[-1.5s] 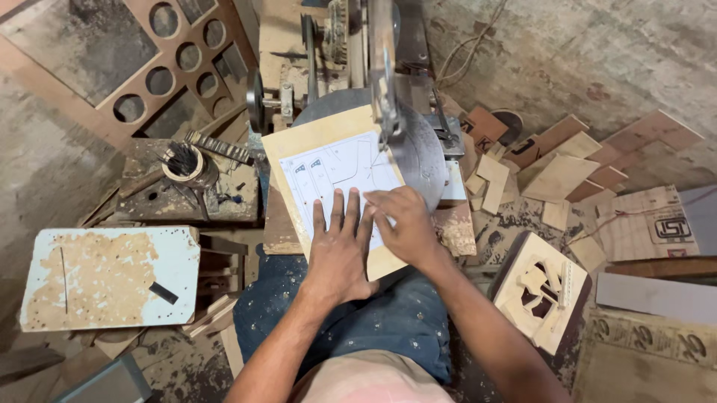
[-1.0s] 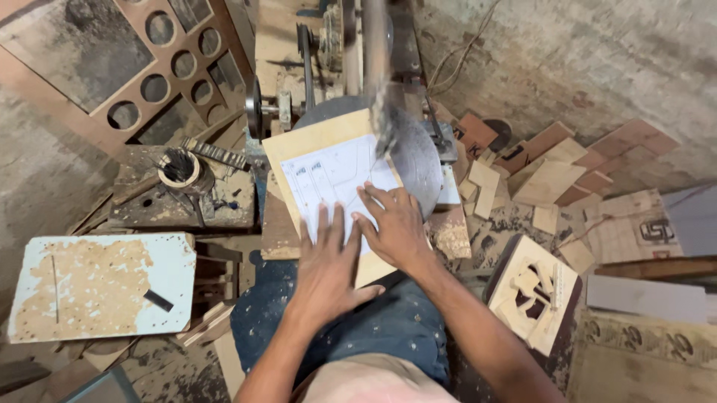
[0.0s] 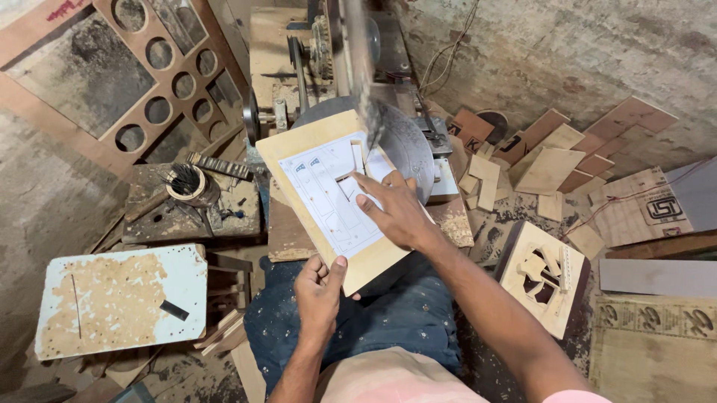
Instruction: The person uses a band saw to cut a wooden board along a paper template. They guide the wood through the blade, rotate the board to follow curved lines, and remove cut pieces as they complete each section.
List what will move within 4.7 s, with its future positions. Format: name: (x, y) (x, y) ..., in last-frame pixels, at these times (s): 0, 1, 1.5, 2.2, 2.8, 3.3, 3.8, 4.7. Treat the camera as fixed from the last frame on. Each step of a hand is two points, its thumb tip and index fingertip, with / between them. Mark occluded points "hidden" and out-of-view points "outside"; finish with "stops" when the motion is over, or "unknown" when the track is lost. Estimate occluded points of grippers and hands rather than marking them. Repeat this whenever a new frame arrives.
wooden board with paper template: (345, 199) (340, 191) (336, 186) (353, 165) (345, 166) (320, 157) (322, 121) (339, 109)
Y-shaped wooden piece with white paper: (360, 182) hidden hidden (158, 298) (177, 278) stops
left hand: (341, 258)/(345, 255) (331, 201)/(320, 180) (332, 194)/(312, 173) (164, 289)/(134, 300) (247, 244)/(225, 237) (333, 231)/(294, 213) (349, 190)/(324, 159) (354, 167)/(343, 135)
right hand: (357, 199)/(356, 174) (409, 232)/(380, 196) (410, 224)/(378, 192) (410, 207)/(389, 180) (390, 223)/(376, 184) (389, 137)/(384, 118) (377, 173)/(381, 163) (372, 158)/(371, 140)

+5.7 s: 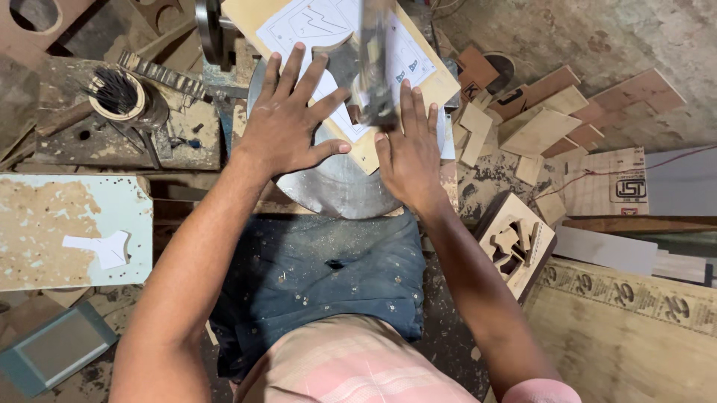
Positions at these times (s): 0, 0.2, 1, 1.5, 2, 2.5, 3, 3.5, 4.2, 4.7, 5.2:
wooden board with paper template: (342, 56) (342, 56) (328, 48) (297, 58) (274, 71) (272, 70) (266, 74) (263, 81) (250, 94) (264, 156) (297, 186)
left hand: (352, 150)/(344, 91) (352, 149)/(344, 90) (349, 147)/(335, 91) (353, 148)/(317, 101) (332, 148)/(319, 106) (334, 144)/(320, 105) (334, 145)/(317, 104) (180, 76)/(154, 60) (169, 129)/(164, 115) (237, 245)/(228, 228) (310, 277)/(306, 259)
right hand: (381, 136)/(385, 102) (380, 132)/(386, 102) (377, 128)/(397, 94) (378, 120)/(383, 88) (372, 114)/(375, 71) (370, 108)/(373, 77) (369, 128)/(375, 126) (354, 160)/(372, 122) (352, 149)/(371, 112) (359, 135)/(358, 104) (366, 124)/(355, 88)

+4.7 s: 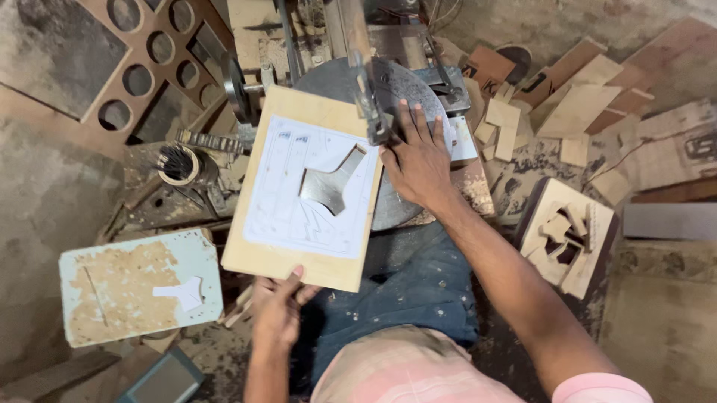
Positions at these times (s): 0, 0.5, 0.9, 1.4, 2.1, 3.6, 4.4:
wooden board with paper template: (308, 187) (341, 207) (340, 204) (337, 192) (336, 188) (305, 171) (307, 166)
left hand: (299, 268)/(289, 254) (366, 286)/(360, 272) (365, 285)/(363, 272) (360, 275)/(356, 265) (360, 268)/(355, 258) (394, 194)/(369, 158) (373, 192)/(367, 150)
right hand: (386, 152)/(381, 125) (391, 141)/(375, 112) (395, 139)/(383, 113) (400, 131)/(385, 97) (401, 122)/(388, 92) (396, 141)/(400, 110) (459, 118)/(466, 92)

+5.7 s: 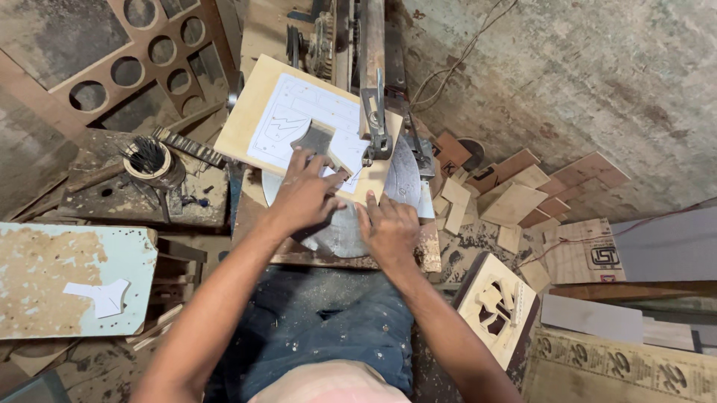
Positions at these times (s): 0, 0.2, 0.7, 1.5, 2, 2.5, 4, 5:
wooden board with paper template: (310, 132) (313, 130) (333, 132) (354, 179) (354, 179) (354, 179) (403, 225) (440, 217)
saw arm with metal blade clamp lever: (376, 125) (376, 125) (376, 125) (377, 134) (378, 121) (385, 118) (392, 102) (392, 102)
left hand: (341, 205)/(348, 171) (344, 198)/(350, 178) (342, 199)/(353, 181) (380, 180)/(364, 168) (377, 174)/(373, 172) (377, 182)/(374, 175) (356, 191)/(359, 178) (384, 175)/(380, 165)
right hand: (359, 208)/(369, 195) (356, 211)/(367, 197) (383, 178)/(404, 140) (382, 80)/(366, 91) (390, 133)/(400, 93) (375, 116)/(412, 86) (434, 222)/(404, 224) (449, 233)/(416, 234)

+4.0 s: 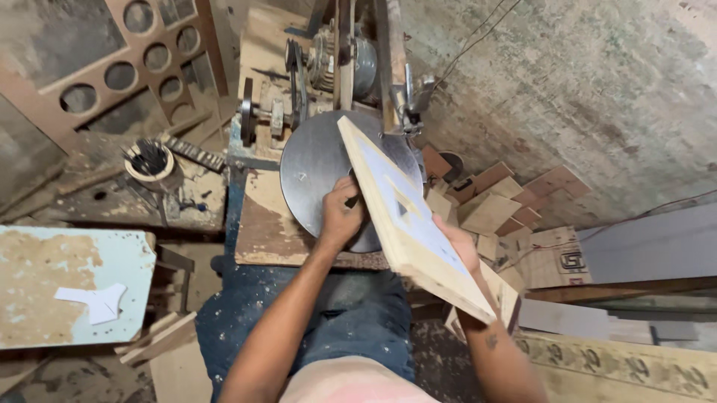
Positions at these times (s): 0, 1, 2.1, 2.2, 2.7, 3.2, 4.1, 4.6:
wooden board with paper template: (412, 218) (449, 206) (401, 226) (401, 226) (387, 224) (391, 235) stops
saw arm with metal blade clamp lever: (409, 106) (409, 106) (409, 106) (409, 106) (409, 106) (420, 114) (398, 142) (396, 144)
left hand: (371, 187)/(374, 175) (395, 173)/(392, 164) (339, 162)/(352, 151) (354, 163)/(361, 151) (340, 186)/(322, 155) (378, 184)/(373, 178) (382, 186)/(374, 161) (381, 186)/(372, 165)
right hand: (437, 217)/(409, 220) (453, 224)/(425, 226) (442, 195)/(423, 198) (443, 195)/(426, 199) (417, 202)/(423, 182) (454, 109)/(432, 105) (378, 96)/(410, 78) (377, 96)/(408, 73)

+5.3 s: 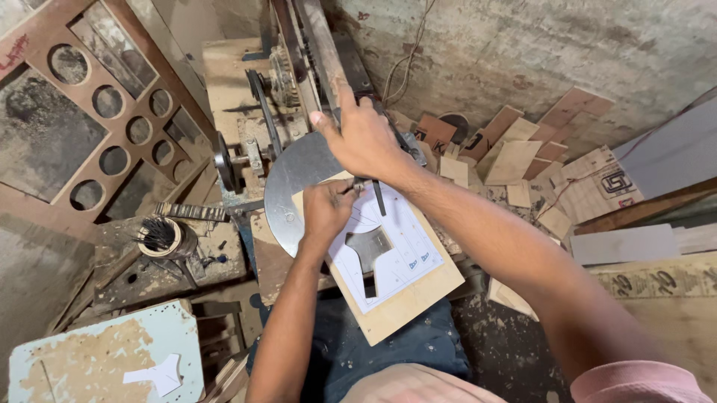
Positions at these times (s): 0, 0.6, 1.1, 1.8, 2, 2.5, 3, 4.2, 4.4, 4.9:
wooden board with paper template: (379, 253) (379, 253) (389, 241) (334, 212) (333, 211) (328, 209) (313, 211) (295, 198) (296, 202) (297, 207)
left hand: (358, 192)/(356, 181) (358, 192)/(346, 182) (356, 244)/(329, 214) (340, 190)/(327, 167) (339, 187)/(329, 163) (337, 185)/(332, 160) (338, 184)/(333, 159) (341, 178)/(341, 154) (339, 179)/(338, 152) (339, 178)/(330, 150)
right hand: (316, 117)/(342, 83) (386, 202)/(382, 196) (365, 112)/(362, 98) (426, 204)/(435, 184) (425, 225)/(421, 182) (425, 181)/(428, 170) (370, 218)/(373, 189) (365, 227)/(375, 185) (367, 224)/(373, 184) (372, 219)/(369, 178)

